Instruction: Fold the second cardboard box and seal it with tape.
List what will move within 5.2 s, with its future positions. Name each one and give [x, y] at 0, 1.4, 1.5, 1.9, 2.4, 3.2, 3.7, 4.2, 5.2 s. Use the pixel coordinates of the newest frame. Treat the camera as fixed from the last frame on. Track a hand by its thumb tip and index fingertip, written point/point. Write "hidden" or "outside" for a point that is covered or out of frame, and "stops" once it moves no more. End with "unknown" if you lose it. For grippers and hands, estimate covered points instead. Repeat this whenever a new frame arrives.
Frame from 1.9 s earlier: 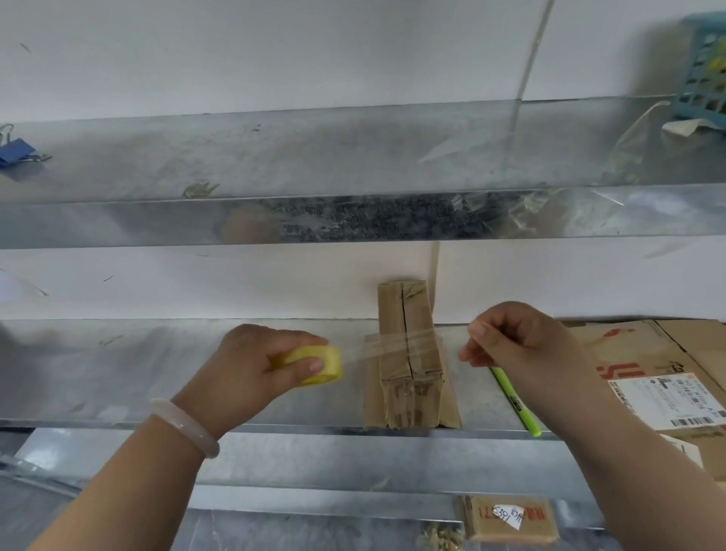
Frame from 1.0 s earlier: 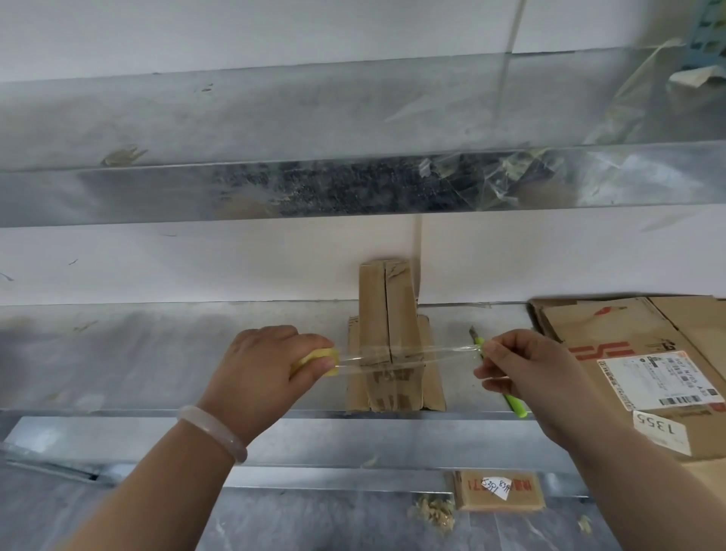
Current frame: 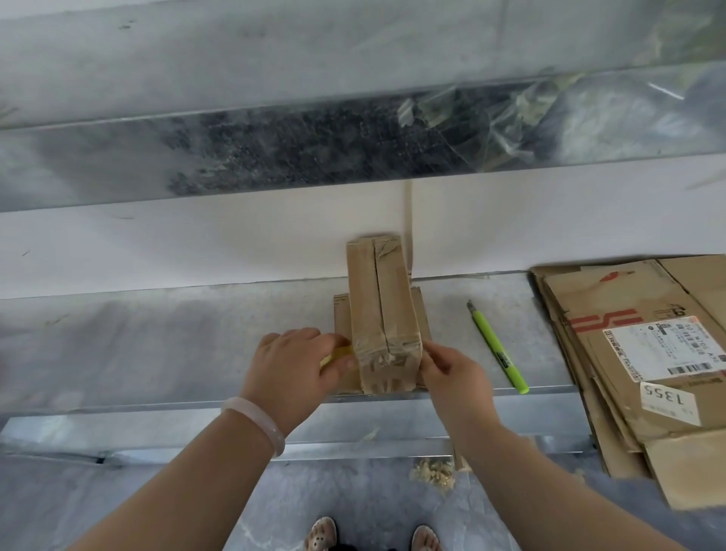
yellow tape roll: [336, 357] [333, 361] [333, 361] [339, 359] [327, 364] [312, 367] [319, 370] [311, 377] [310, 371]
small narrow cardboard box: [383, 318] [371, 309] [374, 310] [384, 313] [379, 308] [379, 306] [374, 319] stops
green utility knife: [498, 348] [498, 348] [498, 348] [498, 348] [498, 348] [498, 348] [489, 338] [426, 381] [291, 378]
left hand: [354, 351]/[350, 346] [348, 347]/[352, 344] [349, 346]/[353, 342] [355, 347]/[356, 344] [345, 352]/[346, 335] [334, 360]/[334, 357] [339, 354]/[341, 361] [329, 359]/[339, 356] [328, 355]/[324, 361]
right hand: [422, 349]/[417, 339] [354, 352]/[353, 319] [369, 346]/[371, 291] [422, 353]/[434, 316] [363, 346]/[351, 326] [363, 349]/[349, 328] [494, 362]/[508, 354] [429, 413]/[429, 411] [355, 421]/[358, 355]

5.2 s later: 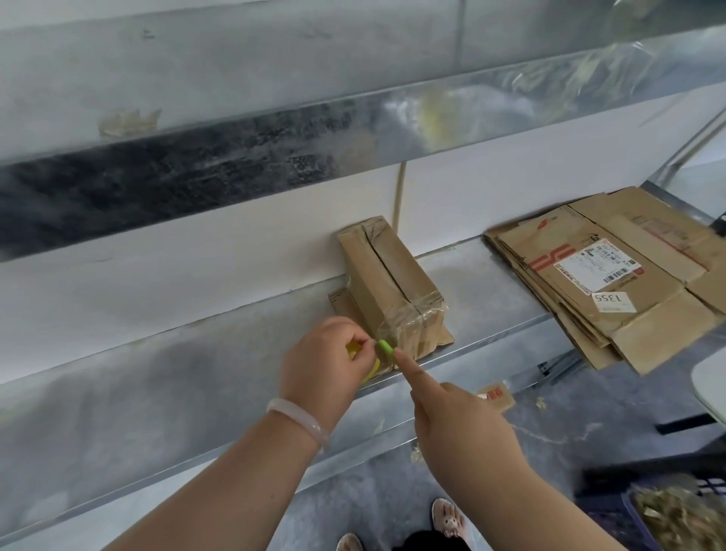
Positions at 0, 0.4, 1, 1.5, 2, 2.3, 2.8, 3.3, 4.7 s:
yellow tape roll: [361, 359] [352, 356] [292, 345] [265, 356] [269, 362] stops
green utility knife: [388, 350] [391, 348] [391, 372] [447, 386] [490, 281] [529, 254] stops
left hand: [368, 341]/[366, 347] [359, 339]/[356, 345] [292, 336]/[292, 335] [299, 375]/[284, 351] [362, 324]/[353, 320] [389, 321]/[392, 338] [397, 316]/[384, 333] [380, 318]/[373, 308] [424, 318]/[379, 304]
right hand: [418, 388]/[405, 327] [423, 386]/[412, 329] [438, 455]/[395, 379] [479, 417]/[444, 399] [492, 306]/[481, 293] [467, 290]/[455, 270] [440, 293]/[415, 286] [441, 303]/[428, 273] [428, 300]/[413, 291]

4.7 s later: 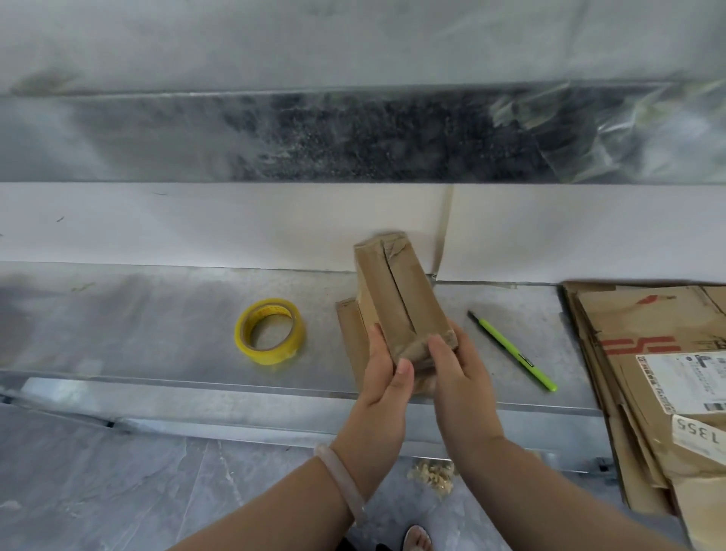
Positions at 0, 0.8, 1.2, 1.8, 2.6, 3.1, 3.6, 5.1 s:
small narrow cardboard box: [399, 309] [404, 361] [405, 363] [405, 364] [403, 363] [402, 360] [402, 361] [407, 324]
left hand: [411, 355]/[381, 319] [347, 310]/[345, 299] [357, 309]/[351, 307] [386, 319]/[352, 293] [389, 373]/[381, 300] [388, 370]/[397, 308] [383, 351]/[396, 315] [337, 364]/[320, 302]
right hand: [433, 337]/[422, 321] [454, 307]/[475, 297] [447, 324]/[466, 302] [428, 325]/[461, 297] [418, 375]/[419, 305] [423, 355]/[407, 334] [427, 357]/[417, 308] [464, 384]/[469, 320]

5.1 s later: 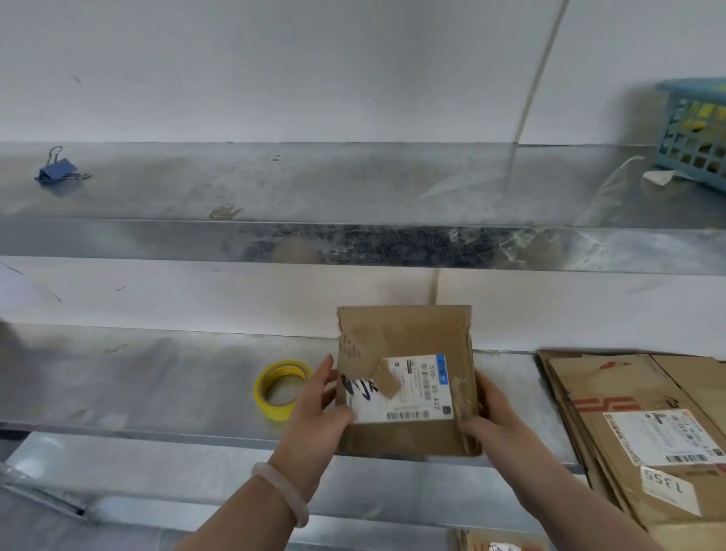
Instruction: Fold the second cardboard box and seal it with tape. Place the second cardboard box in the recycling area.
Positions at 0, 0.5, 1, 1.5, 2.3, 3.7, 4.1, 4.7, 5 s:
small narrow cardboard box: [406, 379] [403, 372] [405, 372] [373, 355] outside outside outside outside outside
left hand: [349, 409]/[336, 357] [335, 364]/[343, 367] [339, 342]/[340, 340] [287, 356]/[294, 352] outside outside outside outside outside
right hand: [454, 423]/[455, 370] [470, 361]/[465, 377] [465, 349]/[469, 343] [454, 340]/[448, 321] [20, 362]/[35, 348] outside outside outside outside

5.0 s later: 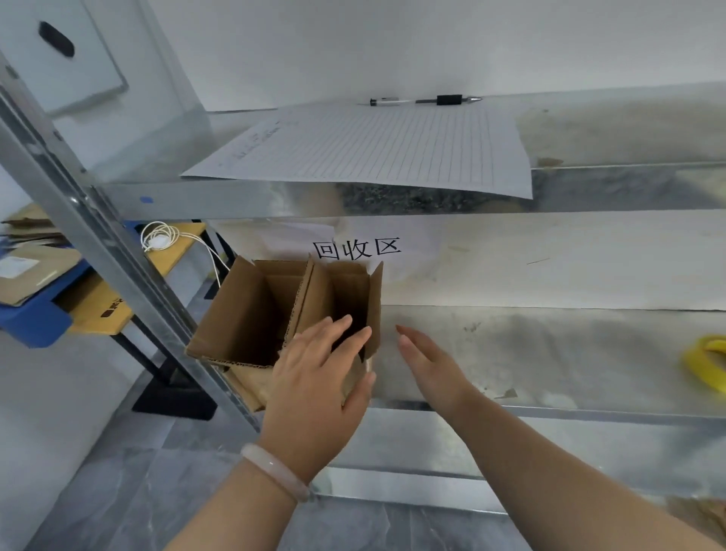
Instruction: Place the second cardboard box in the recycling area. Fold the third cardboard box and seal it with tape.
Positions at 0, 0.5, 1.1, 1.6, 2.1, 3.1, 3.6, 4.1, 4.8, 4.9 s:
left hand: [369, 370]/[364, 331] [665, 366]/[668, 307] outside outside outside outside outside outside outside outside
right hand: [399, 331]/[397, 323] [710, 411]/outside unknown

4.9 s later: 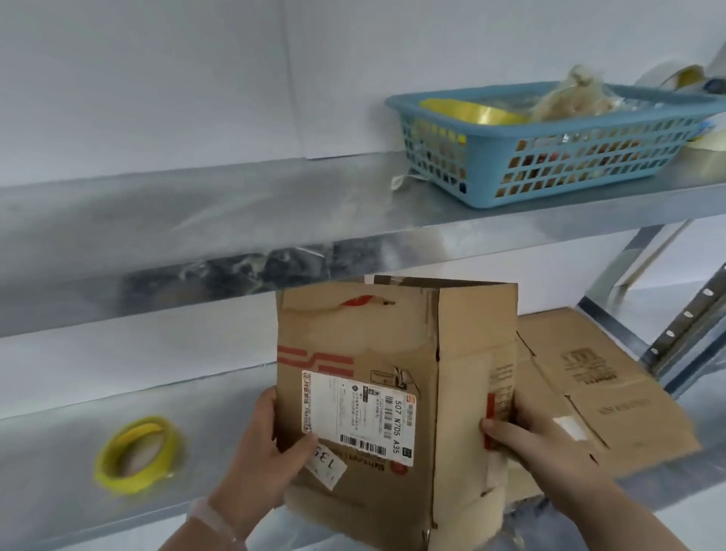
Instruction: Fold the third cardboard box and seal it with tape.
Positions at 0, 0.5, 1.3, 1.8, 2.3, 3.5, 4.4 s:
cardboard box with red print and white labels: [397, 411] [262, 404] [258, 420] [271, 413] [282, 409] stops
left hand: [318, 437]/[302, 396] [201, 485]/[174, 431] [177, 450]/[202, 383] [213, 437]/[219, 386] [234, 416]/[172, 326] [222, 390]/[239, 368] [213, 400]/[230, 369]
right hand: [471, 422]/[470, 394] [322, 400]/[334, 350] [281, 418]/[294, 380] [303, 401]/[310, 374] [302, 393]/[343, 293] [292, 376]/[288, 350] [314, 390]/[309, 355]

